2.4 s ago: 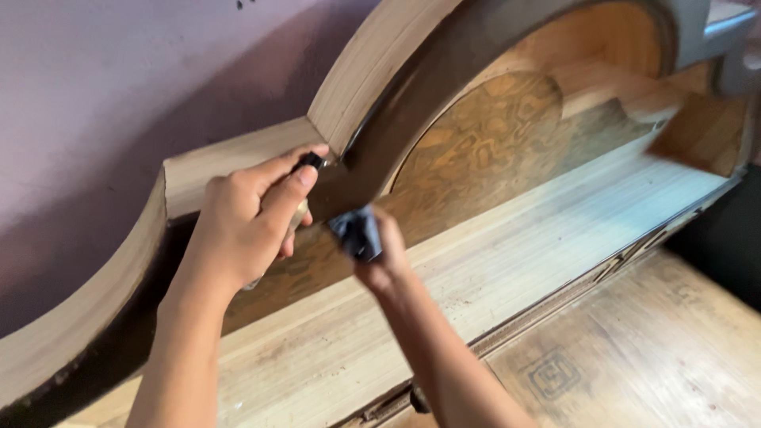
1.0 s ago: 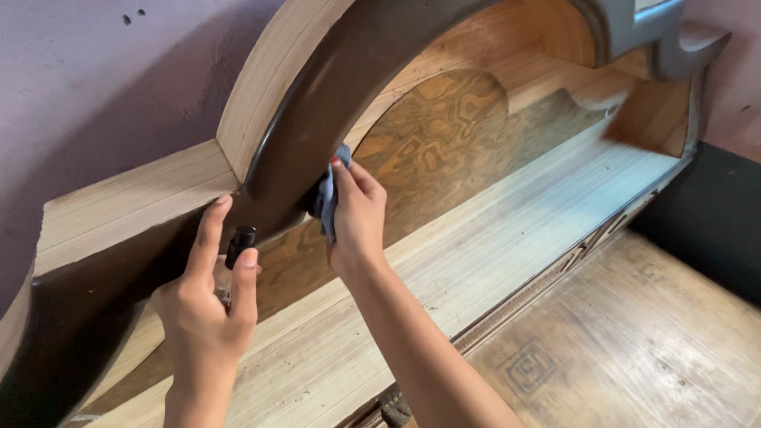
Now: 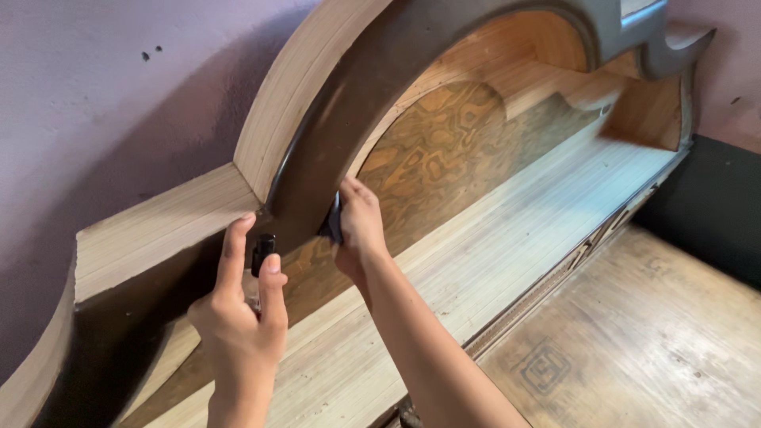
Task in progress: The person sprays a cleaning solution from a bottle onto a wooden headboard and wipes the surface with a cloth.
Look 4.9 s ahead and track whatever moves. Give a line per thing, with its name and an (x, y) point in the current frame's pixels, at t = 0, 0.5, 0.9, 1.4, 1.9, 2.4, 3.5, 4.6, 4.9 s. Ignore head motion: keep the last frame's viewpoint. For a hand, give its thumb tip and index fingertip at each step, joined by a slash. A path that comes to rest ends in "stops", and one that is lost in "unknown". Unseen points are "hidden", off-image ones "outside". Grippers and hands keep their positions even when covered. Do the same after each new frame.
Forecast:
small spray bottle with black nozzle: (259, 271) (262, 248) (334, 221) (339, 226) (327, 225) (354, 211) (373, 225) (386, 215) (388, 217)
blue-grey cloth: (334, 219) (326, 220) (343, 197) (335, 209) (350, 188) (360, 177) (383, 134) (362, 175) (347, 224)
left hand: (270, 256)/(245, 215) (277, 234)/(253, 203) (338, 208)/(306, 158) (348, 207)/(315, 160) (336, 208)/(307, 158) (355, 204)/(323, 156) (378, 207)/(340, 166) (391, 200)/(348, 174) (388, 206)/(350, 171)
right hand: (335, 171)/(318, 175) (331, 184)/(323, 190) (340, 165)/(329, 167) (331, 165)/(321, 166) (355, 156)/(343, 163) (361, 153)/(354, 165) (393, 110)/(386, 112) (356, 142)/(352, 143) (334, 196)/(330, 201)

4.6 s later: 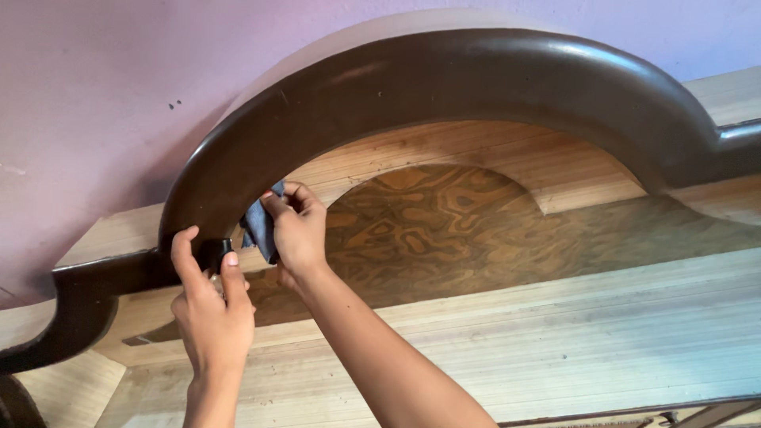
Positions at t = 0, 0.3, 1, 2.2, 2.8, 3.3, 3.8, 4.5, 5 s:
small spray bottle with black nozzle: (220, 271) (228, 272) (235, 268) (228, 279) (218, 279) (220, 284) (219, 297) (234, 286) (238, 281)
blue-grey cloth: (260, 224) (251, 257) (260, 224) (256, 229) (242, 255) (233, 260) (241, 283) (266, 214) (265, 212)
left hand: (233, 259)/(195, 230) (240, 262)/(197, 228) (246, 262)/(196, 226) (238, 272)/(191, 230) (231, 268)/(188, 227) (233, 279)/(189, 238) (229, 290)/(192, 248) (248, 282)/(199, 243) (252, 275)/(207, 236)
right hand: (265, 193)/(263, 193) (247, 231)/(244, 234) (265, 193)/(261, 195) (256, 198)/(255, 201) (239, 245)/(237, 245) (238, 254)/(234, 255) (244, 255)/(240, 257) (275, 179)/(271, 177) (273, 176)/(272, 172)

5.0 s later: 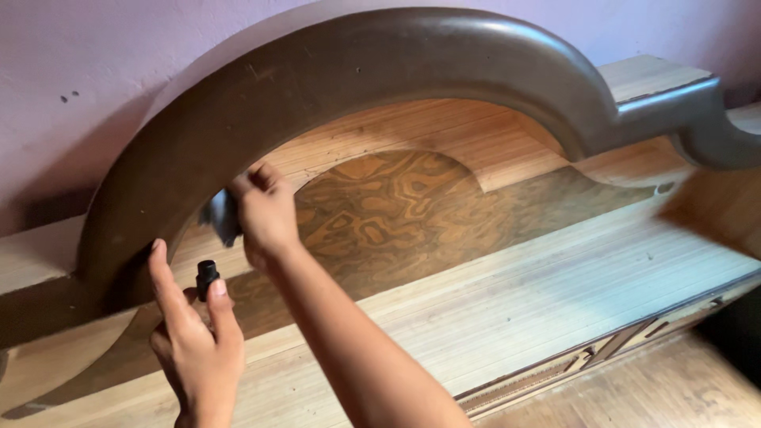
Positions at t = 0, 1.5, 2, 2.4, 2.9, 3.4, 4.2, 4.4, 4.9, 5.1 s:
small spray bottle with black nozzle: (204, 295) (214, 290) (223, 297) (241, 300) (288, 283) (318, 280) (313, 278) (298, 278) (242, 272) (204, 248)
blue-grey cloth: (221, 214) (252, 190) (271, 187) (291, 255) (332, 298) (351, 301) (351, 301) (344, 264) (246, 204) (295, 165)
left hand: (219, 286)/(158, 244) (227, 279)/(143, 246) (236, 286)/(159, 253) (252, 287)/(206, 248) (294, 275)/(299, 250) (325, 272)/(329, 256) (321, 273)/(324, 254) (310, 272)/(313, 249) (257, 264)/(255, 238) (216, 237)/(216, 208)
right hand: (230, 173)/(226, 169) (263, 152)/(257, 148) (274, 152)/(266, 153) (297, 228)/(288, 228) (348, 276)/(333, 271) (362, 279)/(345, 277) (367, 281)/(350, 278) (359, 244)/(344, 241) (267, 166)/(260, 160) (303, 132)/(292, 131)

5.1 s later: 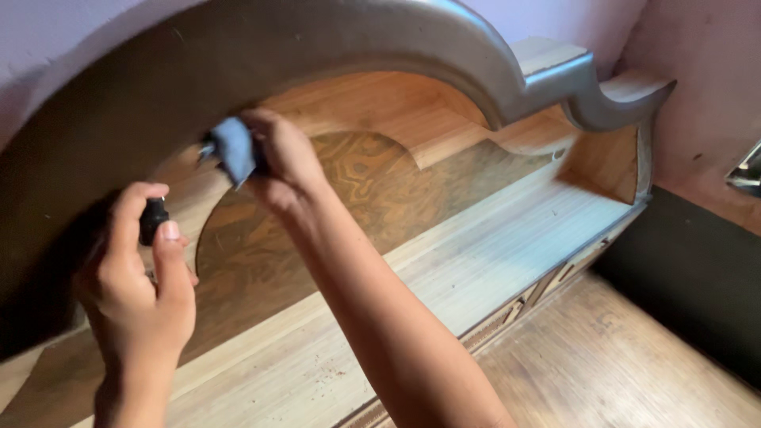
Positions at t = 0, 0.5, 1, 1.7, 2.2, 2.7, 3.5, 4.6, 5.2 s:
small spray bottle with black nozzle: (151, 240) (150, 223) (144, 219) (149, 221) (147, 225) (141, 225) (214, 202) (242, 147) (237, 148)
blue-grey cloth: (234, 150) (273, 136) (288, 127) (228, 162) (243, 154) (226, 160) (297, 124) (333, 134) (331, 136)
left hand: (165, 226)/(160, 193) (170, 209)/(171, 173) (167, 208)/(165, 174) (174, 208)/(169, 173) (170, 209)/(168, 177) (164, 210)/(159, 175) (234, 187)/(226, 152) (255, 128)/(242, 96) (250, 131)/(243, 104)
right hand: (240, 113)/(226, 112) (271, 97)/(252, 94) (290, 96)/(269, 89) (253, 125)/(233, 127) (264, 116)/(244, 115) (258, 115)/(236, 115) (308, 91)/(288, 85) (343, 90)/(326, 84) (342, 103)/(325, 99)

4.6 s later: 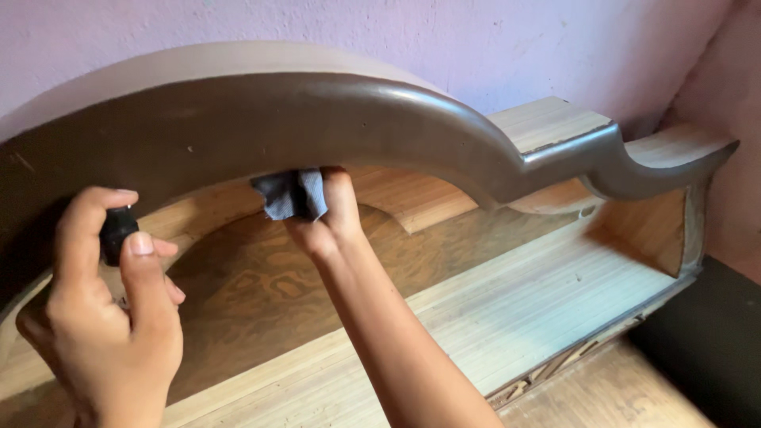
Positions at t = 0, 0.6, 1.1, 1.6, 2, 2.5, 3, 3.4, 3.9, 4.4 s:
small spray bottle with black nozzle: (115, 259) (116, 254) (85, 258) (90, 281) (81, 276) (59, 272) (162, 243) (193, 237) (200, 229) (204, 230)
blue-grey cloth: (291, 194) (279, 205) (206, 220) (228, 227) (219, 232) (256, 214) (295, 214) (315, 210) (295, 220) (293, 223)
left hand: (139, 233)/(125, 195) (137, 232)/(134, 198) (106, 244)/(105, 204) (115, 257)/(119, 216) (100, 264)/(104, 236) (82, 248)/(90, 214) (187, 224)/(188, 195) (205, 214)/(205, 179) (213, 213)/(220, 193) (228, 215)/(232, 195)
right hand: (307, 146)/(287, 139) (297, 167)/(274, 164) (241, 175)/(214, 174) (263, 185)/(238, 182) (253, 187)/(232, 186) (289, 181)/(266, 181) (323, 179)/(305, 179) (335, 174)/(314, 173) (314, 185)/(289, 179) (314, 182)/(291, 175)

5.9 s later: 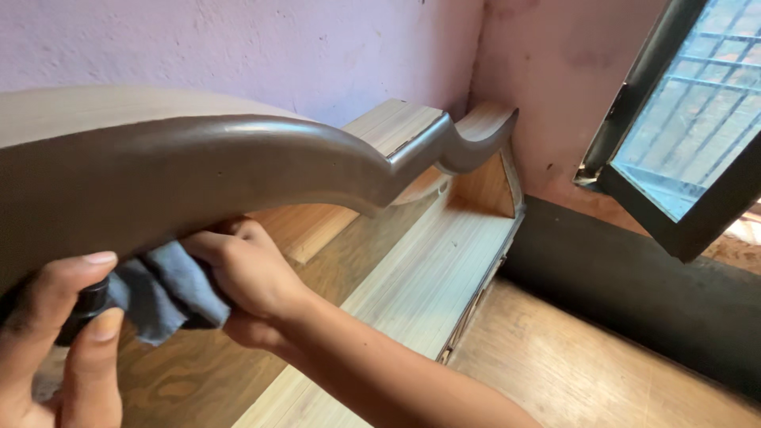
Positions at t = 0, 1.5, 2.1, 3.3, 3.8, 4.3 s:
small spray bottle with black nozzle: (69, 333) (123, 329) (132, 319) (196, 270) (189, 265) (136, 276)
blue-grey cloth: (164, 291) (205, 260) (237, 264) (266, 245) (279, 231) (253, 245)
left hand: (109, 311)/(111, 286) (146, 301)/(126, 249) (150, 293)/(141, 250) (204, 251)/(188, 215) (197, 250)/(189, 207) (157, 269)/(155, 225)
right hand: (178, 237)/(153, 234) (216, 220)/(187, 225) (239, 220)/(209, 227) (260, 203)/(237, 213) (265, 192)/(243, 194) (238, 201)/(218, 206)

